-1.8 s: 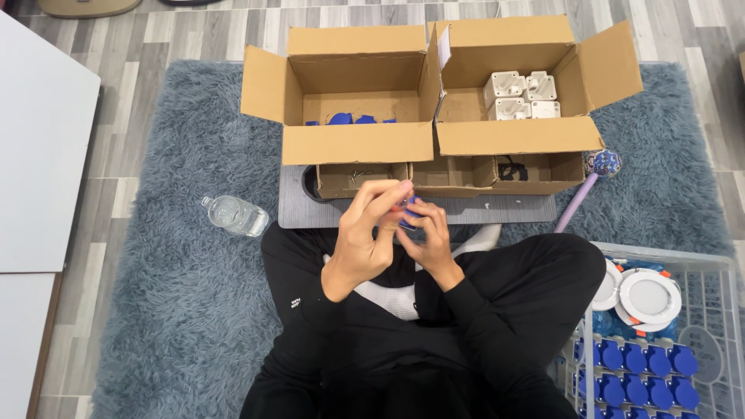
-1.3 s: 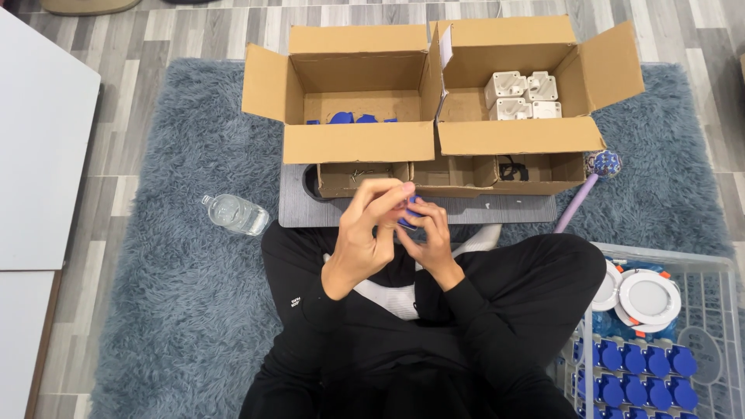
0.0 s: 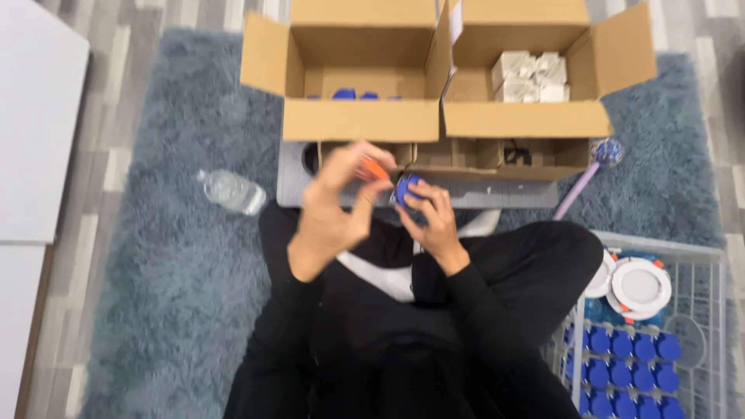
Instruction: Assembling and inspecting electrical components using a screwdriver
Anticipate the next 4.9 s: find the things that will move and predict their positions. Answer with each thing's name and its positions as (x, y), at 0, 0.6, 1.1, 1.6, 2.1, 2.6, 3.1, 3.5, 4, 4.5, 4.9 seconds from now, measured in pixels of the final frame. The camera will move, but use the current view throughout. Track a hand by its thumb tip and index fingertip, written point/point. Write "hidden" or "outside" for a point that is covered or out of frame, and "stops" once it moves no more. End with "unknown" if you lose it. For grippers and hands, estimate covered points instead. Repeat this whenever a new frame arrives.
orange-handled screwdriver: (374, 172) (328, 153) (355, 145) (302, 189) (329, 235) (332, 238) (333, 235) (329, 228) (310, 219) (338, 179) (375, 174)
left hand: (387, 177)/(364, 134) (339, 154)/(294, 136) (366, 146)/(338, 129) (304, 188)/(225, 185) (332, 242)/(272, 224) (334, 244)/(274, 226) (334, 242)/(273, 223) (330, 233)/(266, 211) (312, 221)/(236, 196) (355, 190)/(296, 152) (395, 185)/(366, 144)
right hand: (400, 206)/(405, 198) (397, 207)/(398, 192) (396, 207)/(398, 193) (413, 212)/(419, 192) (417, 234)/(406, 226) (425, 233)/(420, 228) (421, 241)/(420, 235) (419, 245)/(424, 244) (409, 231)/(409, 208) (393, 200)/(407, 179) (390, 202)/(408, 181)

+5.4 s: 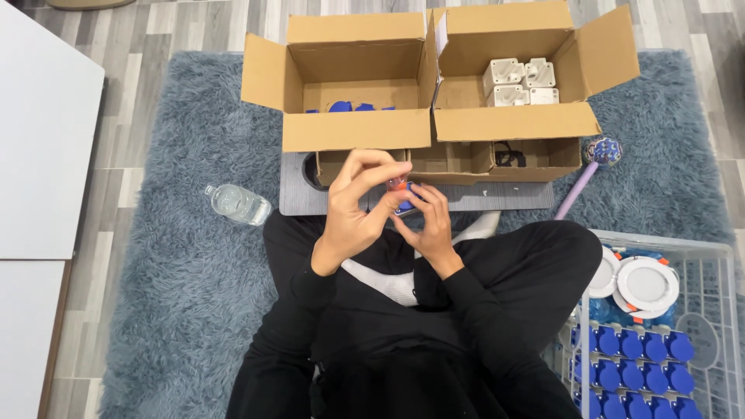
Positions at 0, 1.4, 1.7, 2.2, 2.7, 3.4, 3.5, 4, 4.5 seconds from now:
left hand: (412, 192)/(411, 164) (422, 200)/(418, 164) (411, 190)/(427, 167) stops

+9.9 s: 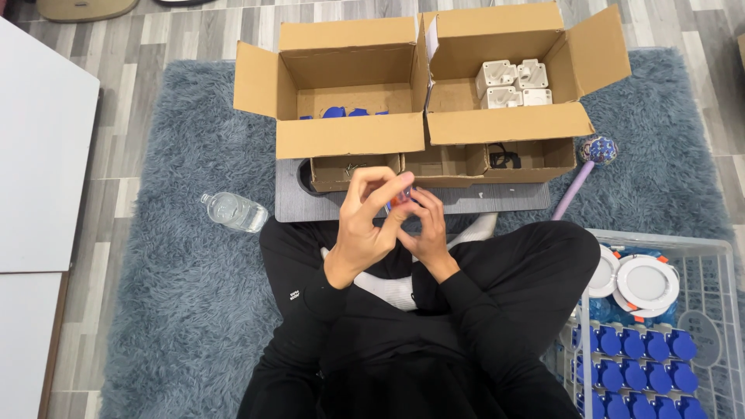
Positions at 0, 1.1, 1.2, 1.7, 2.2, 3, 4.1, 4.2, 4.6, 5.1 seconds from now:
orange-handled screwdriver: (398, 198) (398, 197) (398, 197) (401, 199) (403, 291) (407, 354) stops
white socket box with blue lid: (400, 204) (396, 208) (397, 208) (398, 210) (398, 203) (405, 207) (392, 287) (393, 291) (402, 300) (425, 293)
left hand: (415, 203)/(412, 172) (412, 202)/(412, 166) (411, 203)/(412, 165) (416, 206)/(416, 169) (419, 312)/(429, 272) (420, 326)/(429, 309) (389, 303)/(389, 267) (387, 301)/(389, 267) (392, 289)/(403, 272) (421, 317)/(420, 275)
right hand: (389, 217)/(405, 202) (389, 218)/(405, 203) (389, 217)/(405, 202) (388, 219)/(405, 205) (390, 215)/(402, 199) (395, 217)/(419, 189) (395, 309)/(400, 267) (397, 312)/(400, 270) (412, 319)/(400, 292) (426, 309)/(429, 274)

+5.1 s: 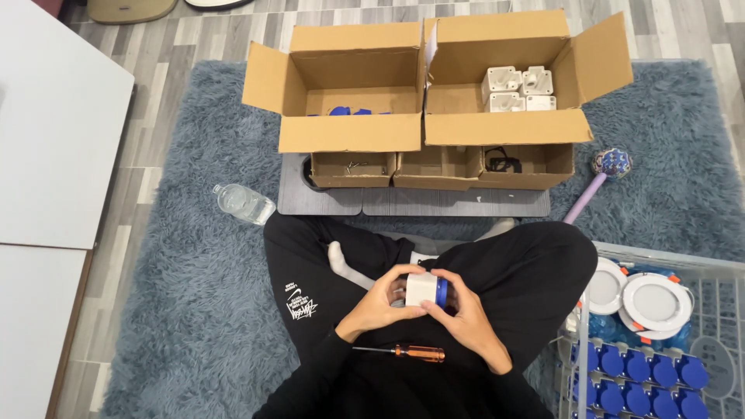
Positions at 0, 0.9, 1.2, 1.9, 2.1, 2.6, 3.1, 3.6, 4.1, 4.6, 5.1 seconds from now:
white socket box with blue lid: (426, 291) (416, 286) (414, 281) (416, 283) (418, 285) (415, 290) (420, 284) (418, 292) (422, 287) (424, 290) (446, 281)
left hand: (421, 315)/(422, 273) (415, 312)/(417, 275) (412, 304)/(412, 261) (412, 311)/(414, 268) (414, 314)/(415, 269) (406, 285)/(420, 275) (414, 312)/(421, 289) (405, 289)/(418, 270) (417, 314)/(417, 269) (419, 293)/(427, 274) (429, 310)/(436, 284)
right hand: (426, 308)/(432, 273) (425, 293)/(425, 272) (421, 303)/(425, 266) (428, 291)/(426, 264) (422, 298)/(426, 266) (419, 312)/(416, 283) (434, 291)/(429, 268) (430, 317)/(423, 278) (429, 298)/(429, 268) (436, 315)/(429, 275) (449, 290)/(451, 258)

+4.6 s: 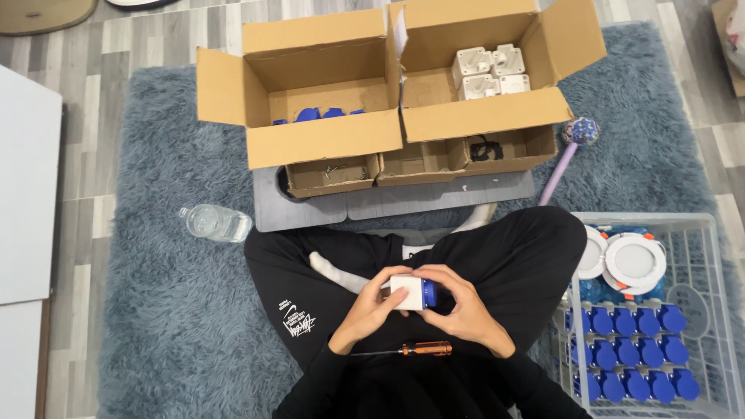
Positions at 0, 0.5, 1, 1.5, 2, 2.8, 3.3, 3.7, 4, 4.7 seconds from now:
white socket box with blue lid: (412, 293) (433, 280) (456, 289) (449, 292) (434, 289) (587, 343) (585, 380) (592, 390) (590, 394) hidden
left hand: (406, 294)/(411, 272) (419, 311)/(422, 284) (435, 306)/(437, 281) (430, 304)/(444, 267) (412, 299)/(422, 264) (444, 322)/(457, 289) (425, 309)/(432, 289) (422, 313)/(427, 294) (379, 262)/(387, 242) (351, 118)/(333, 90)
right hand: (426, 314)/(414, 275) (436, 287)/(434, 254) (451, 306)/(469, 254) (427, 312)/(463, 283) (443, 307)/(450, 282) (557, 347)/(579, 324) (569, 385)/(579, 368) (577, 390)/(585, 373) (578, 334)/(596, 326) (496, 244)/(521, 219)

